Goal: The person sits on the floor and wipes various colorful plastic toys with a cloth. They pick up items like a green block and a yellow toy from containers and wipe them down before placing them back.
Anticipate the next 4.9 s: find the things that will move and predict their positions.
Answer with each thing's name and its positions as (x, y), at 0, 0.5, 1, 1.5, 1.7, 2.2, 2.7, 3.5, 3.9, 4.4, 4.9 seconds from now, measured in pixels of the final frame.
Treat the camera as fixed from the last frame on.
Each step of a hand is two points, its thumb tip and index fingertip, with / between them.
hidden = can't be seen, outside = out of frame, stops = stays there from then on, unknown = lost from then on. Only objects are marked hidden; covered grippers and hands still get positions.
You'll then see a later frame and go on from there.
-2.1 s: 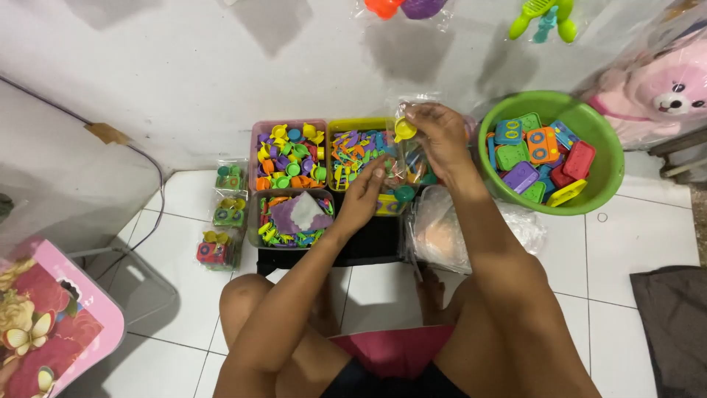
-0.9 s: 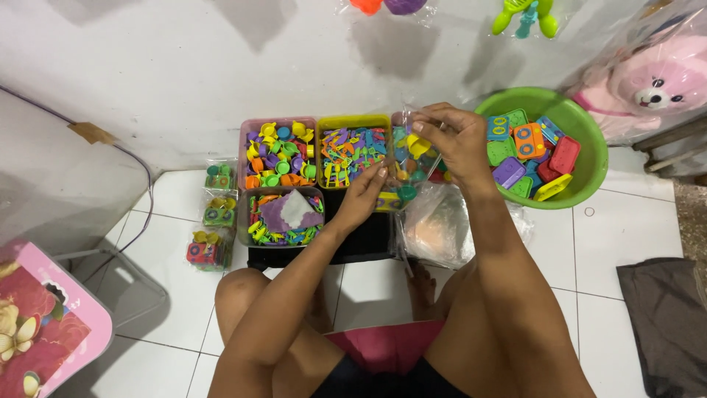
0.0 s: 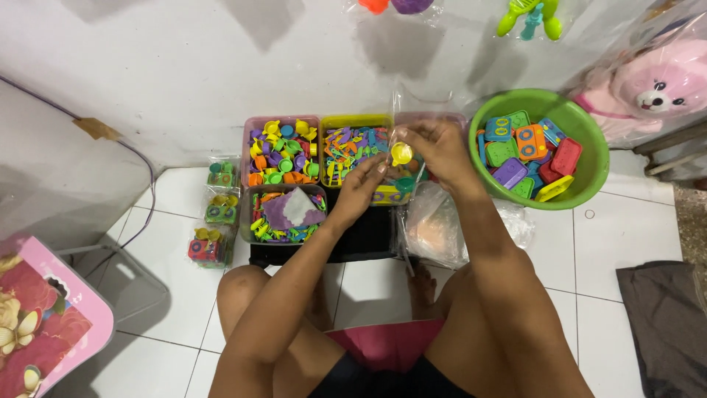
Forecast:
clear bag with yellow toy stove and cookware: (398, 171) (398, 175) (394, 174) (389, 173) (389, 173) (388, 177) (393, 212) (405, 257) (406, 253) stops
left hand: (384, 167)/(389, 153) (401, 192)/(397, 174) (395, 186)/(392, 168) (395, 182)/(389, 166) (394, 182)/(390, 167) (393, 183)/(387, 166) (403, 217)/(394, 185) (375, 241)/(382, 241) (381, 243)/(382, 236) (375, 240)/(362, 228) (384, 243)/(377, 231)
right hand: (398, 135)/(399, 130) (398, 136)/(400, 121) (398, 155)/(399, 145) (394, 154)/(398, 144) (394, 154)/(397, 143) (389, 156)/(393, 139) (408, 186)/(416, 177) (430, 233)/(434, 223) (436, 230)/(442, 222) (440, 232)/(449, 223) (439, 237)/(445, 227)

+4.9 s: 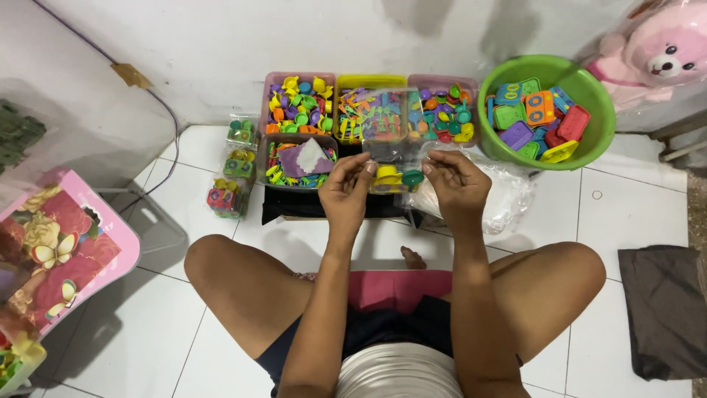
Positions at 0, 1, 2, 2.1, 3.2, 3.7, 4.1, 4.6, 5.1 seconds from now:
clear bag with yellow toy stove and cookware: (395, 176) (396, 181) (389, 174) (384, 176) (257, 162) (289, 152) (289, 147) (274, 143) (274, 143)
packet with green toy stove and yellow cookware: (239, 164) (239, 164) (239, 164) (239, 164) (239, 164) (239, 164) (239, 164) (241, 151) (238, 148)
left hand: (374, 168)/(369, 155) (380, 177)/(372, 175) (384, 193)/(375, 176) (379, 192)/(370, 177) (255, 170)/(247, 163) (282, 158)/(280, 155) (288, 159)/(279, 147) (272, 159)/(240, 153) (260, 164)/(252, 159)
right hand: (424, 166)/(430, 157) (424, 173)/(431, 171) (402, 187)/(417, 156) (399, 185)/(414, 157) (388, 221)/(384, 193) (383, 226)/(383, 202) (376, 224)/(380, 201) stops

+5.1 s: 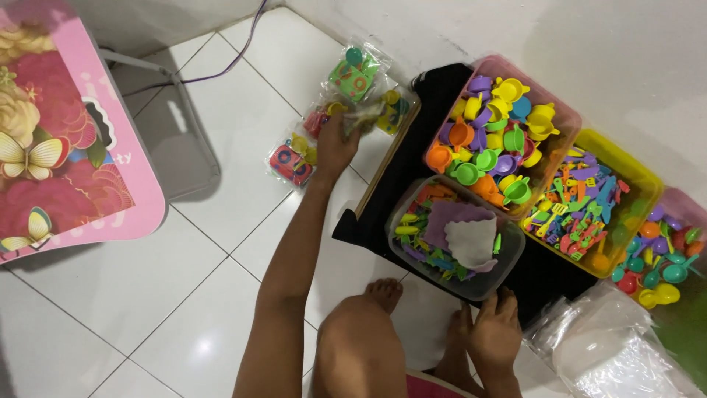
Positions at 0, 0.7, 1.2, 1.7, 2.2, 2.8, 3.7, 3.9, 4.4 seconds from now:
clear bag with yellow toy stove and cookware: (392, 111) (392, 111) (392, 111) (392, 111) (392, 111) (390, 111) (410, 106) stops
packet with green toy stove and yellow cookware: (356, 117) (339, 118) (347, 125) stops
purple and white cloth: (462, 234) (462, 234) (462, 234) (462, 234) (462, 234) (462, 234) (462, 234) (462, 234) (532, 262)
left hand: (357, 131)/(349, 116) (332, 111)/(330, 98) (335, 111)/(334, 76) (334, 125)/(327, 83) (354, 134)/(323, 78) (384, 150)/(391, 133) (401, 124)/(396, 111) (478, 243)/(504, 210) (538, 254)/(550, 244)
right hand: (464, 309)/(492, 287) (466, 311)/(491, 295) (466, 310)/(492, 292) (467, 310)/(492, 291) (468, 309)/(491, 294) (466, 308)/(492, 290) (466, 292)/(494, 274) (472, 281)/(497, 267) (492, 296)/(527, 262)

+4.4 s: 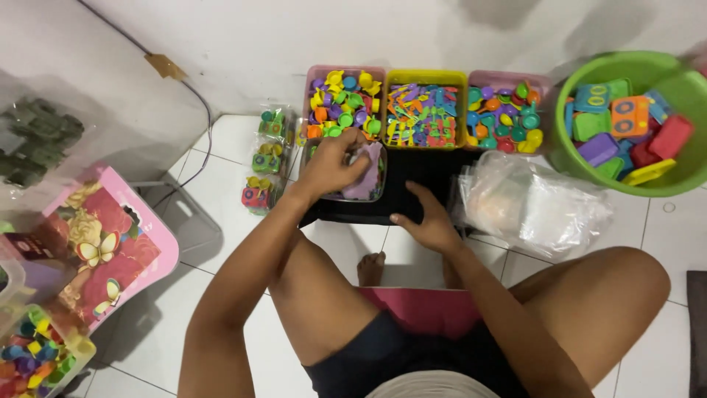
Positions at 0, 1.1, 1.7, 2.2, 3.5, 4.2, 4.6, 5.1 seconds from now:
purple and white cloth: (365, 169) (394, 210) (390, 209) (386, 199) (377, 223) (398, 220) (424, 213) (405, 215)
green toy stove: (591, 125) (591, 125) (515, 110) (565, 102) (404, 271) (406, 259) (421, 254) (407, 245)
left hand: (365, 162)/(366, 152) (374, 203)/(391, 202) (367, 195)/(385, 188) (361, 189)/(380, 178) (381, 214)/(380, 214) (388, 231)/(387, 215) (412, 243)/(411, 224) (400, 231)/(398, 211)
right hand: (392, 218)/(409, 184) (483, 140)/(484, 129) (483, 129)/(499, 119) (497, 120)/(532, 90) (374, 256)/(389, 207) (395, 222)/(395, 226) (403, 222)/(413, 222) (412, 222)/(397, 229)

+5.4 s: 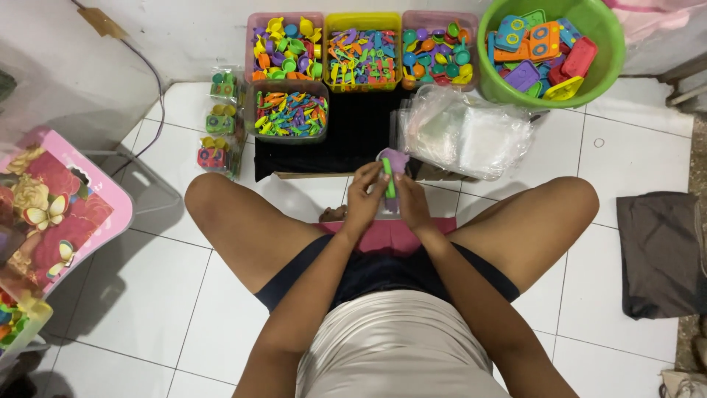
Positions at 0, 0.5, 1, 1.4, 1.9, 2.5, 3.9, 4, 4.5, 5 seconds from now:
purple and white cloth: (395, 165) (393, 160) (384, 164) (374, 163) (361, 167) (377, 167) (351, 174) (351, 173) (353, 169) (371, 163)
green toy stove: (388, 178) (387, 173) (375, 173) (359, 167) (360, 183) (363, 174) (353, 164) (352, 164) (351, 168) (350, 172)
left hand: (389, 178)/(383, 163) (400, 191)/(386, 160) (375, 171)/(370, 152) (343, 158)/(363, 148) (352, 163)/(377, 167) (350, 163)/(372, 151) (338, 158)/(349, 149) (337, 158)/(348, 149) (335, 159)/(356, 150) (324, 159)/(349, 149)
right hand: (399, 177)/(387, 180) (400, 178)/(386, 177) (388, 176)/(381, 169) (378, 165)/(372, 155) (368, 178)/(361, 163) (380, 171)/(382, 155) (355, 193)/(345, 171) (355, 193)/(343, 171) (357, 190)/(346, 169) (355, 199)/(344, 180)

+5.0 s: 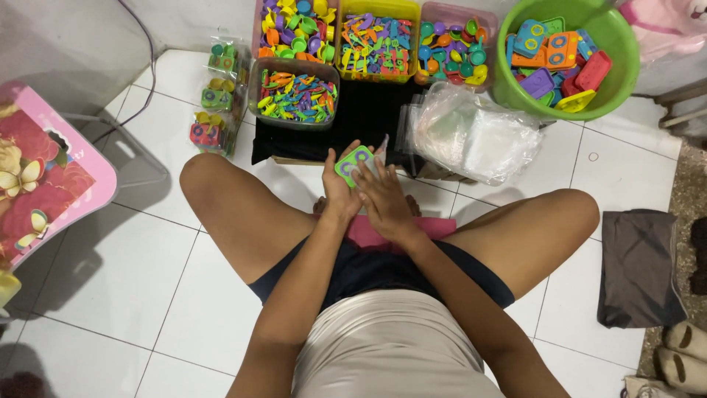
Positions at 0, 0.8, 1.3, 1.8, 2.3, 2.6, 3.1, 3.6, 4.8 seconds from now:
purple and white cloth: (380, 157) (375, 168) (371, 164) (363, 180) (372, 191) (377, 189) (382, 189) (376, 189) (375, 168)
green toy stove: (355, 165) (361, 167) (366, 161) (357, 164) (364, 164) (366, 165) (372, 172) (371, 172) (375, 167)
left hand: (329, 149)/(356, 141) (349, 146)/(370, 139) (344, 147)/(365, 141) (328, 147)/(358, 141) (337, 144)/(367, 139) (342, 146)/(369, 141) (358, 160)/(380, 148) (362, 160)/(384, 147) (359, 150)/(377, 145)
right hand: (360, 193)/(350, 172) (372, 179)/(364, 159) (364, 183)/(355, 163) (364, 188)/(353, 174) (374, 182)/(365, 170) (384, 174)/(380, 163) (393, 166)/(382, 161) (383, 173)/(373, 167) (382, 176)/(369, 164)

